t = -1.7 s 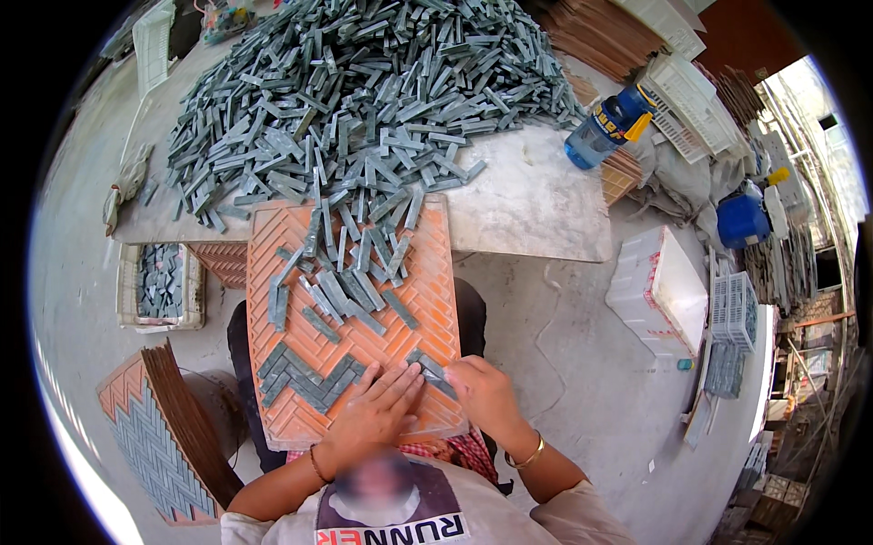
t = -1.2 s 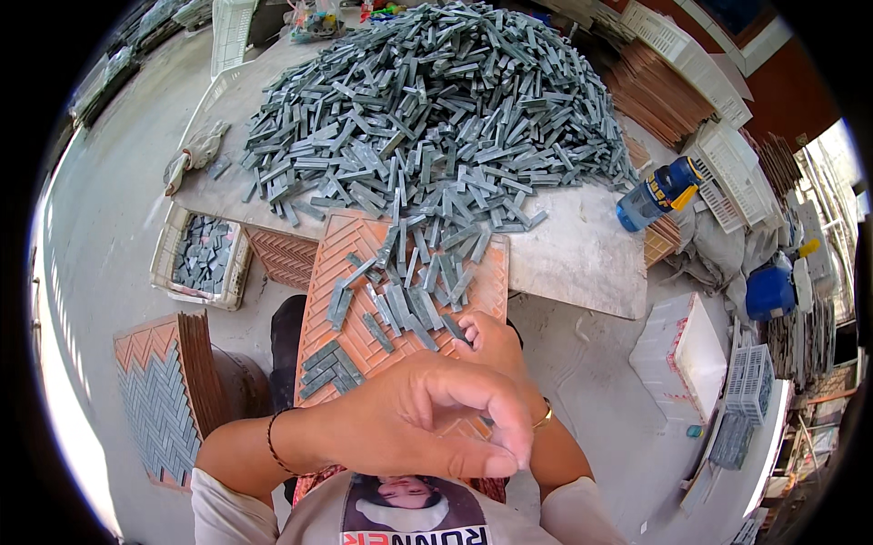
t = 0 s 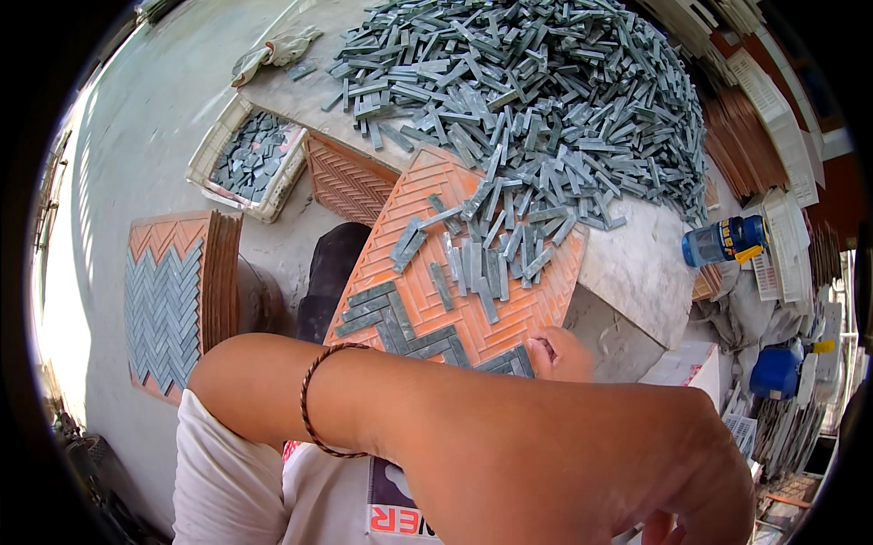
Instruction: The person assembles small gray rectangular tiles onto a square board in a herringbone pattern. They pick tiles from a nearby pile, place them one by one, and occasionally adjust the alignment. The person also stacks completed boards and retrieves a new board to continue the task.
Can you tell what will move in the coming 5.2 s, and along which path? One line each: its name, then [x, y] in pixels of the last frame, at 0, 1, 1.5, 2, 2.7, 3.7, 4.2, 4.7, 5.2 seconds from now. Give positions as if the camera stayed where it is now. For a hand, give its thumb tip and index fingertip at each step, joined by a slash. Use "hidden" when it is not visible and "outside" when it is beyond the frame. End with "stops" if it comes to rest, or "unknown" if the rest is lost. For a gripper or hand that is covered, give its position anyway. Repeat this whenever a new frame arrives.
gray rectangular tile: [537, 263] [537, 263] [537, 263] [536, 260] [505, 351] [501, 346] [492, 350] stops
gray rectangular tile: [503, 278] [503, 278] [503, 278] [503, 278] [503, 278] [503, 278] [503, 278] [504, 278] [492, 336]
left hand: outside [429, 369]/[430, 362] [459, 408]/[461, 402] [407, 354]/[416, 349] [321, 298]/[326, 294] [438, 383]/[445, 375] [445, 389]/[459, 375] [467, 364]/[487, 348] [473, 287]/[485, 272]
right hand: [530, 345]/[536, 336] [545, 359]/[543, 348] [529, 355]/[532, 346] [515, 277]/[531, 255] [515, 358]/[513, 345] [513, 350]/[512, 336] [505, 354]/[504, 340] [495, 301]/[506, 285] [513, 343]/[507, 335]

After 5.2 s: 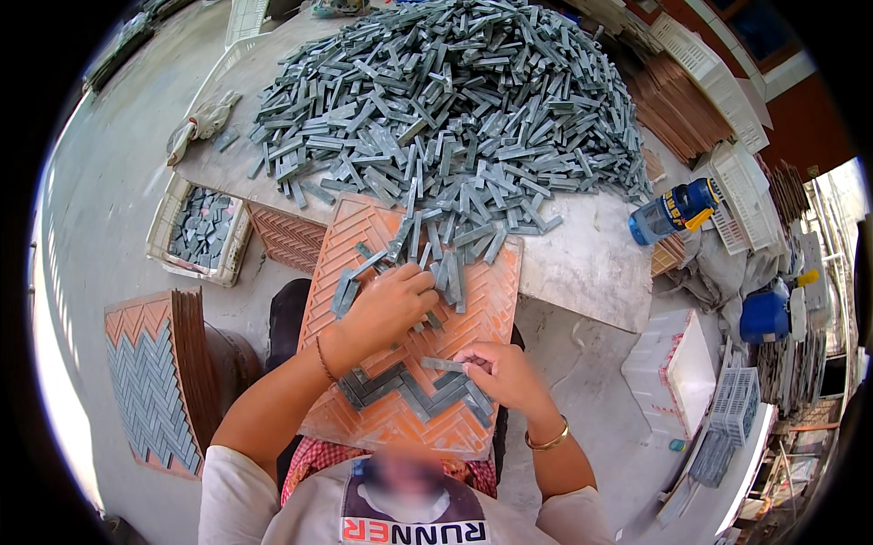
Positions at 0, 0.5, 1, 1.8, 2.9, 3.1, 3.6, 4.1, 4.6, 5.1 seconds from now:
gray rectangular tile: [442, 364] [420, 361] [418, 360] [414, 365] [426, 357] stops
gray rectangular tile: [417, 303] [409, 302] [362, 328] [376, 336] hidden hidden hidden hidden hidden hidden
gray rectangular tile: hidden hidden [407, 315] [407, 315] [407, 315] [407, 315] [409, 315] [449, 359] [456, 357] [448, 367]
left hand: [418, 319]/[426, 303] [396, 316]/[393, 299] [354, 340]/[348, 324] [368, 348]/[363, 332] [388, 367]/[393, 349] [369, 358]/[373, 346] [392, 374]/[401, 355] [399, 385]/[411, 366] [403, 383]/[411, 371] [413, 387]/[426, 369]
right hand: [468, 365]/[462, 357] [438, 374]/[438, 365] [435, 369]/[438, 365] [425, 374]/[428, 365] [434, 372]/[439, 355] [432, 379]/[437, 360] [424, 337]/[428, 318] [467, 364]/[460, 348] [472, 355]/[466, 346] [463, 355]/[462, 347]

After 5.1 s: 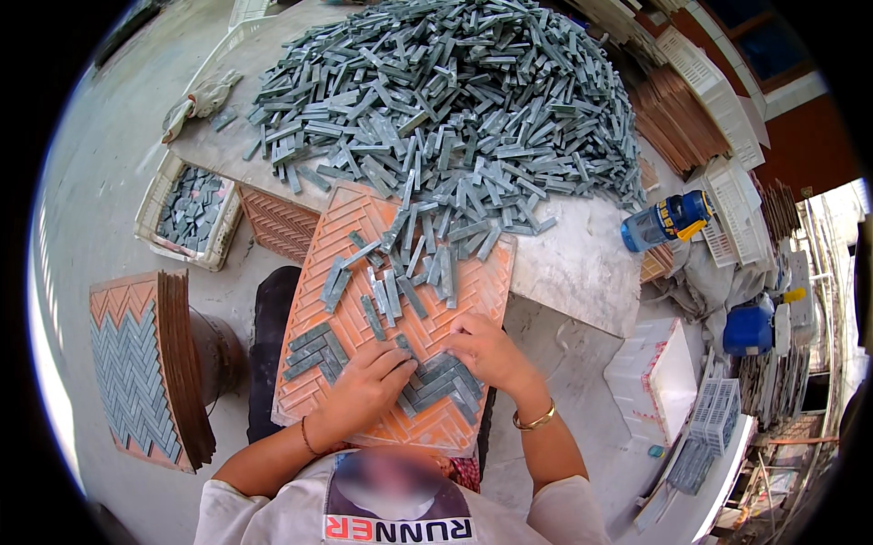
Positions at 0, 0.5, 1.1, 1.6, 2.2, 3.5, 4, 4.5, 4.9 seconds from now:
gray rectangular tile: [412, 297] [411, 293] [415, 338] [405, 331] hidden hidden hidden hidden hidden
gray rectangular tile: [393, 293] [393, 293] [393, 293] [393, 293] [447, 314] [411, 317] stops
left hand: [399, 382]/[412, 363] [413, 394]/[428, 368] [358, 366]/[362, 346] [382, 378]/[390, 358] [415, 389]/[421, 353] [407, 370]/[415, 340] [412, 365]/[418, 336] [411, 376]/[419, 339] [411, 376]/[419, 339]
right hand: [450, 350]/[450, 343] [416, 312]/[424, 293] [423, 351]/[429, 334] [408, 332]/[420, 320] [439, 314]/[443, 307] [429, 322]/[431, 309] [448, 283]/[463, 272] [471, 292]/[483, 281] [471, 302]/[473, 292]

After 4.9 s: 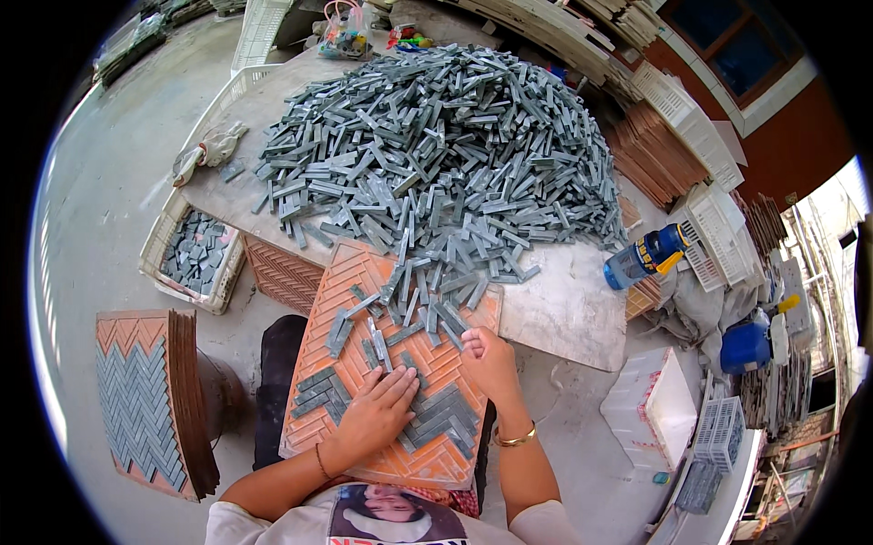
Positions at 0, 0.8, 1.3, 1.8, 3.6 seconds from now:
gray rectangular tile: [469, 341] [443, 381] [441, 379] [449, 376] hidden
gray rectangular tile: hidden hidden hidden [452, 339] [462, 390]
left hand: [410, 416]/[416, 382] [405, 414]/[414, 381] [419, 435]/[429, 402] [432, 412]/[441, 386] [425, 403]/[438, 382]
right hand: [464, 348]/[465, 338] [458, 380]/[454, 371] [446, 364]/[449, 354] [464, 348]/[467, 336] [472, 397]/[471, 382]

